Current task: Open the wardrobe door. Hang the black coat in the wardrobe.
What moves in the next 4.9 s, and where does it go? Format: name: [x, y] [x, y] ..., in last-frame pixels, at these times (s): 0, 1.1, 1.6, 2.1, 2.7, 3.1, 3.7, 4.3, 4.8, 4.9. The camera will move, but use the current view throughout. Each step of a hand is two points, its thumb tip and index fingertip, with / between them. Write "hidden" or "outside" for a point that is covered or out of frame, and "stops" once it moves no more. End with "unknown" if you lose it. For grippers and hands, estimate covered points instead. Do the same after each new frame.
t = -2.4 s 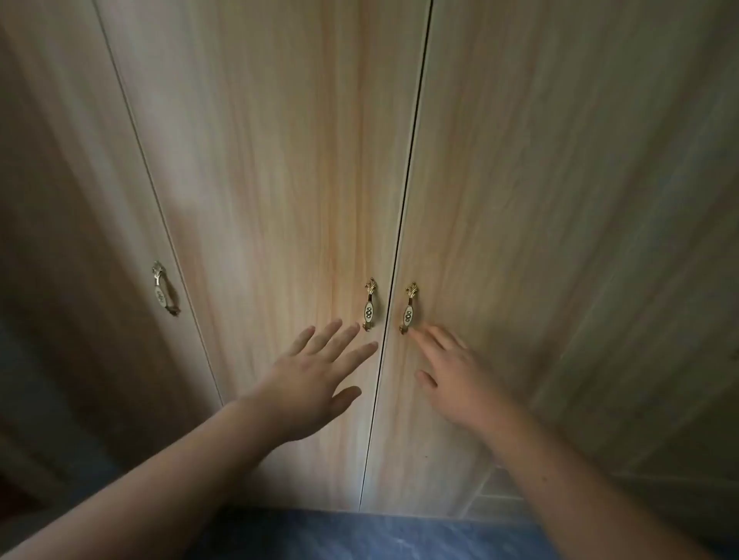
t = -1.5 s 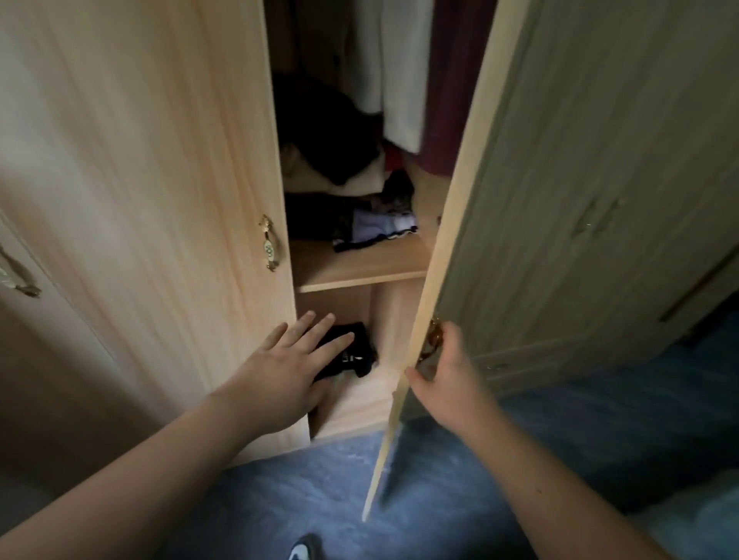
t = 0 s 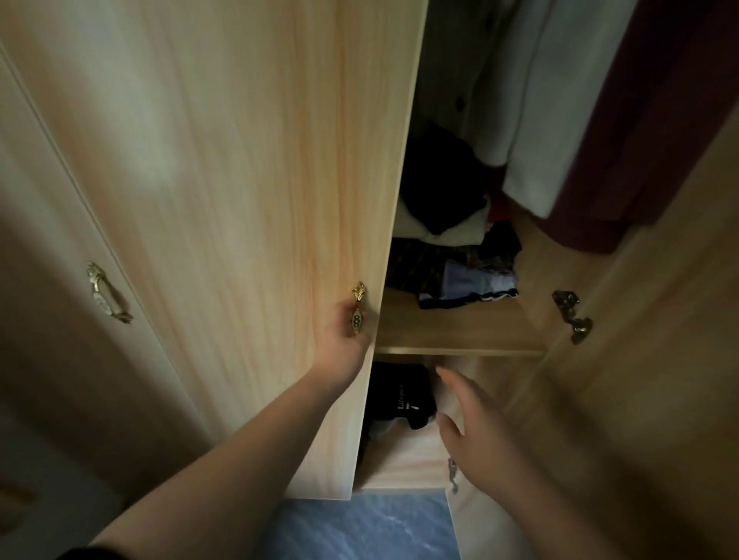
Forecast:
left-hinged wooden wardrobe door: [254, 231] outside outside outside hidden hidden hidden hidden hidden hidden
left hand: [369, 326]/[363, 304] outside outside [384, 331]/[405, 268] [515, 291]/[542, 250] outside unknown
right hand: [434, 410]/[435, 362] outside outside [464, 342]/[465, 276] [555, 292]/[569, 240] outside unknown

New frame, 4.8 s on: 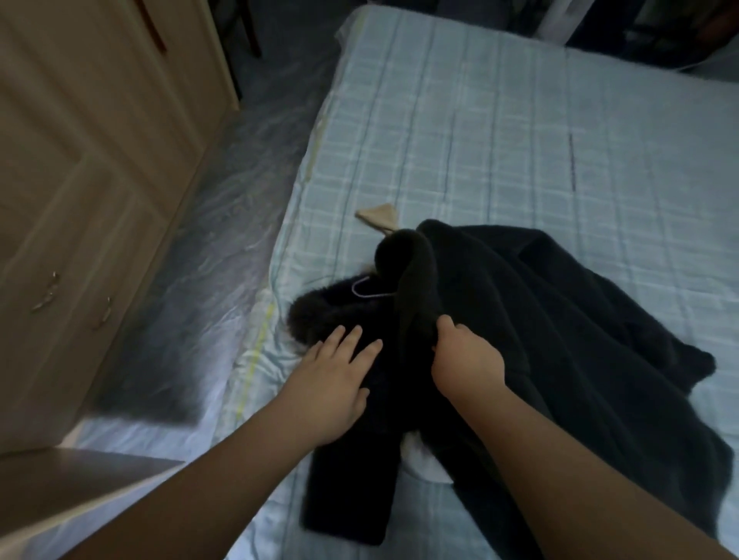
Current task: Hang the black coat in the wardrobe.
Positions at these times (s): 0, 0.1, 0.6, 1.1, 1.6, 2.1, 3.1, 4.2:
black buttoned coat on purple hanger: [560, 364] [567, 365] [580, 392] outside hidden hidden hidden hidden
left hand: [369, 385]/[379, 332] [377, 389]/[387, 334] [366, 446]/[377, 381] outside unknown
right hand: [439, 346]/[443, 332] [434, 356]/[443, 341] [473, 394]/[470, 368] outside unknown

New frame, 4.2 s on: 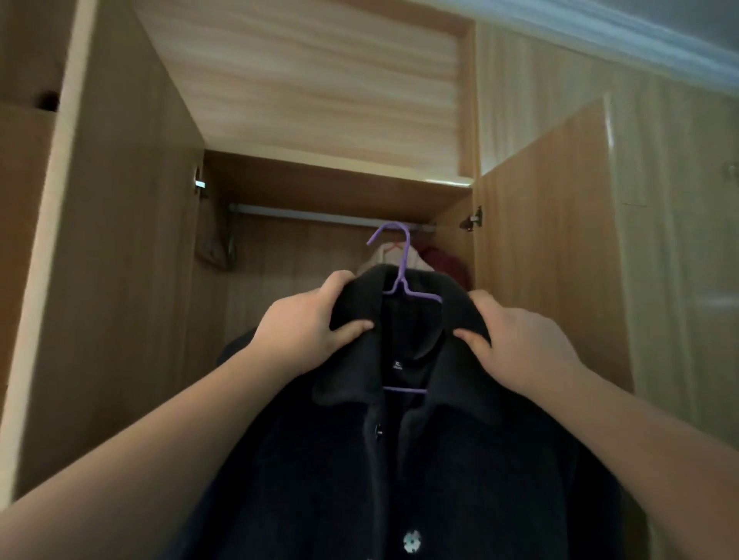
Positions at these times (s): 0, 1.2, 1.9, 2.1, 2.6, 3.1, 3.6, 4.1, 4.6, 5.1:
black buttoned coat on purple hanger: [398, 445] [376, 297] [385, 281] [384, 284] [389, 295] [376, 317] [376, 317] hidden hidden hidden
left hand: [371, 320]/[352, 278] [346, 265]/[346, 246] [360, 256]/[359, 240] [363, 259]/[363, 243] [368, 267]/[367, 251] [363, 294]/[364, 276] [405, 385]/[407, 359] outside outside unknown
right hand: [455, 324]/[465, 295] [390, 247]/[395, 235] [392, 241]/[394, 231] [392, 244]/[398, 237] [393, 254]/[398, 242] [385, 296]/[388, 276] [449, 409]/[458, 383] outside unknown

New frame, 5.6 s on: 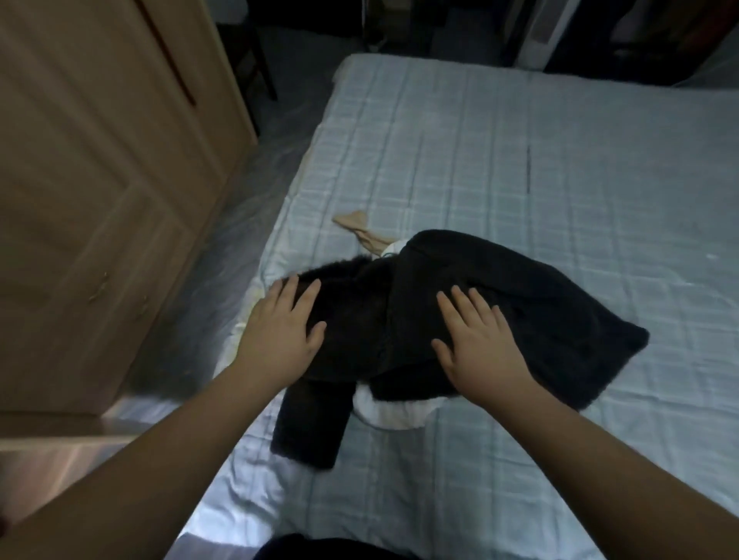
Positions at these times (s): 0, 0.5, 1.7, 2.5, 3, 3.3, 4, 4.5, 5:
dark fur-collared jacket on green hanger: [450, 323] [450, 323] [440, 310] [446, 329] [480, 386] [554, 491] outside [722, 427] [626, 438]
left hand: [323, 323]/[313, 283] [329, 347]/[322, 298] [363, 308]/[354, 294] [390, 341]/[393, 335] [462, 379]/[460, 380] [588, 440]/[587, 430] outside unknown
right hand: [436, 339]/[444, 292] [375, 338]/[373, 290] [371, 291]/[373, 282] [393, 308]/[409, 314] [536, 366]/[534, 354] [732, 451]/[708, 416] outside unknown

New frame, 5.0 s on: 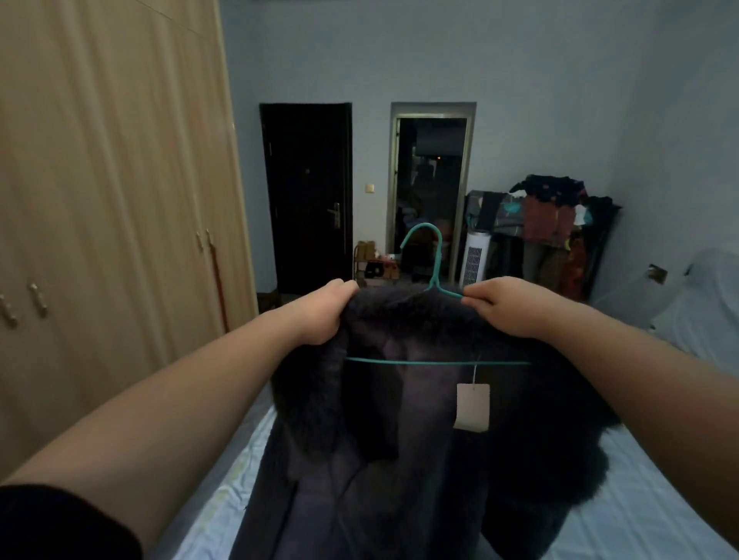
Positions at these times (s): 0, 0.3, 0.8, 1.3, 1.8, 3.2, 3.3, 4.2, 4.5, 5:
dark fur-collared jacket on green hanger: [427, 427] [428, 425] [443, 452] [460, 473] [467, 473] [456, 467] [446, 465] [415, 435] [397, 402] [265, 379]
left hand: [349, 316]/[359, 307] [344, 310]/[356, 303] [376, 334]/[379, 325] [380, 366]/[390, 341] [393, 350]/[395, 353] [419, 362]/[424, 317] [411, 346]/[418, 324] [393, 302]/[393, 282] [355, 258]/[352, 244] [181, 249]/[190, 226]
right hand: [462, 300]/[457, 312] [479, 304]/[462, 292] [457, 321]/[465, 337] [476, 344]/[463, 337] [491, 341]/[480, 339] [439, 308]/[438, 315] [441, 318]/[440, 317] [480, 318]/[485, 306] [419, 312]/[432, 284] [320, 284]/[298, 225]

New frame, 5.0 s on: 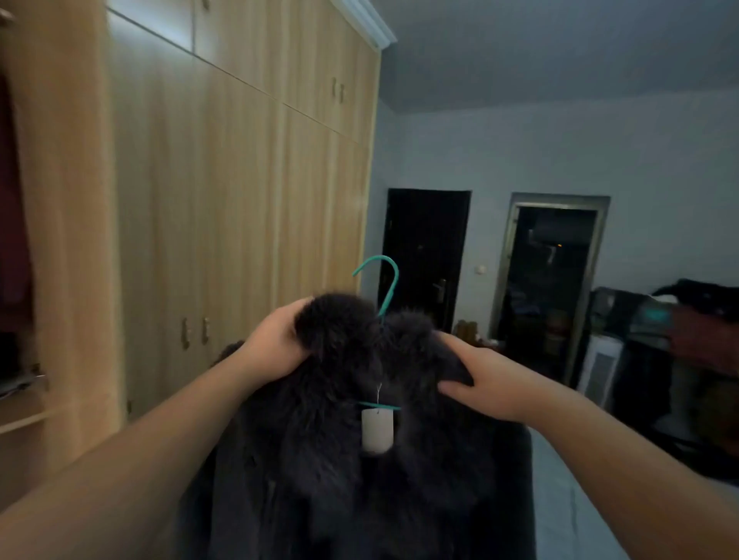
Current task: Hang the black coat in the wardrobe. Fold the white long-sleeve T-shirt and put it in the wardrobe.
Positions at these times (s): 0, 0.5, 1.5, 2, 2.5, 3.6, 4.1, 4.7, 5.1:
dark fur-collared jacket on green hanger: [369, 462] [107, 426] outside outside outside outside stops
left hand: [332, 336]/[341, 318] outside outside outside outside outside outside outside outside
right hand: [434, 385]/[422, 327] [92, 310]/[76, 270] outside outside outside outside outside outside outside/[111, 537]

